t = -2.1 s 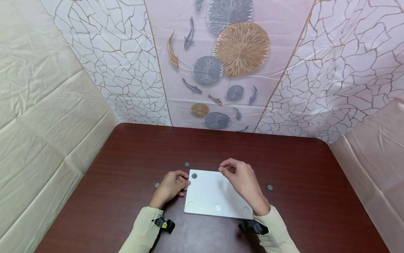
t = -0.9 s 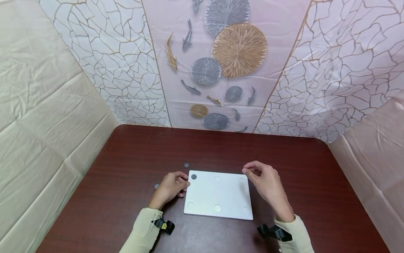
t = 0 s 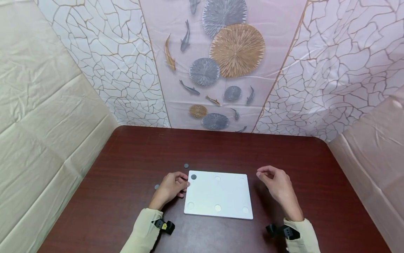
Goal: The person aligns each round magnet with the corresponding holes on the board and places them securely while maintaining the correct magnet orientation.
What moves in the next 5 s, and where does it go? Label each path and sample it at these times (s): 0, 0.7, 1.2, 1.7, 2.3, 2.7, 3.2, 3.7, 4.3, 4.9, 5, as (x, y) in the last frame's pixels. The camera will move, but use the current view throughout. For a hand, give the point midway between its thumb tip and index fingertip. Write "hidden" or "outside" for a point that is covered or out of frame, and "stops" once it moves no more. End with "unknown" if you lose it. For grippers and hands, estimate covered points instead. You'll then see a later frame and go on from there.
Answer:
round gray magnet: (268, 187) (268, 187) (268, 187) (268, 187) (269, 187) (268, 187) (267, 188) (268, 187) (266, 183) (260, 179) (258, 178)
right hand: (261, 171) (268, 178) (272, 180) (274, 181) (273, 184) (272, 185) (272, 185) (274, 183) (272, 180) (266, 176) (265, 175)

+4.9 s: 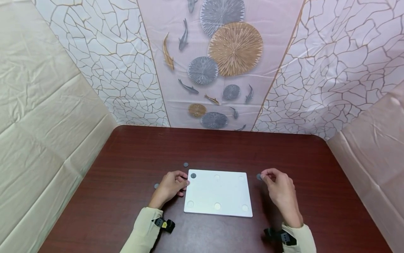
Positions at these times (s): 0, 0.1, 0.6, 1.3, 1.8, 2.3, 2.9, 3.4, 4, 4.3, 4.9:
round gray magnet: (259, 177) (257, 176) (249, 173) (241, 170) (235, 169) (228, 169) (222, 172) (219, 174) (217, 176) stops
right hand: (265, 174) (264, 173) (256, 170) (247, 167) (241, 166) (234, 167) (229, 170) (226, 172) stops

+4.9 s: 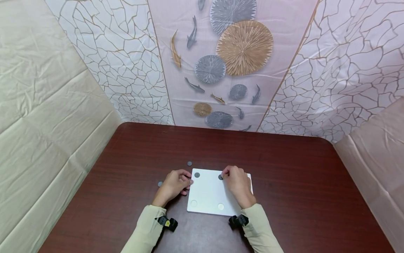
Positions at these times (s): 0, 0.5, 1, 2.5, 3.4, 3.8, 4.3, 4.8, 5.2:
left hand: (197, 179) (197, 179) (196, 179) (197, 179) (196, 179) (196, 179) (196, 178) (185, 169) (176, 169)
right hand: (227, 174) (226, 176) (227, 179) (250, 166) (252, 172) stops

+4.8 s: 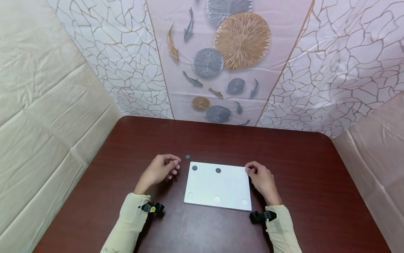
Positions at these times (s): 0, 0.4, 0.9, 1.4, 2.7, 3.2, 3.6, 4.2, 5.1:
left hand: (183, 162) (174, 162) (168, 168) (163, 172) (164, 175) (166, 174) (174, 176) (177, 176) (174, 171)

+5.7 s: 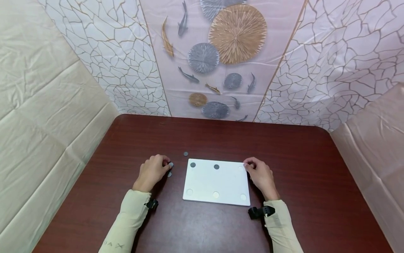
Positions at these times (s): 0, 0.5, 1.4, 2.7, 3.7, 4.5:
left hand: (175, 163) (180, 158) (188, 155) (167, 167) (162, 172) (165, 166)

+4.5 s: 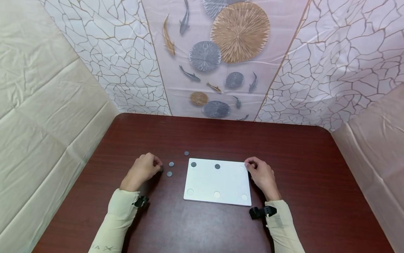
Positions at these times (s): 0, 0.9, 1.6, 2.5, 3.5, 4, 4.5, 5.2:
round gray magnet: (161, 169) (177, 170) (195, 166) (211, 166) (231, 166) (237, 167) (240, 168) (242, 169)
left hand: (166, 166) (182, 166) (197, 164) (213, 163) (232, 163) (238, 164) (239, 164) (242, 166)

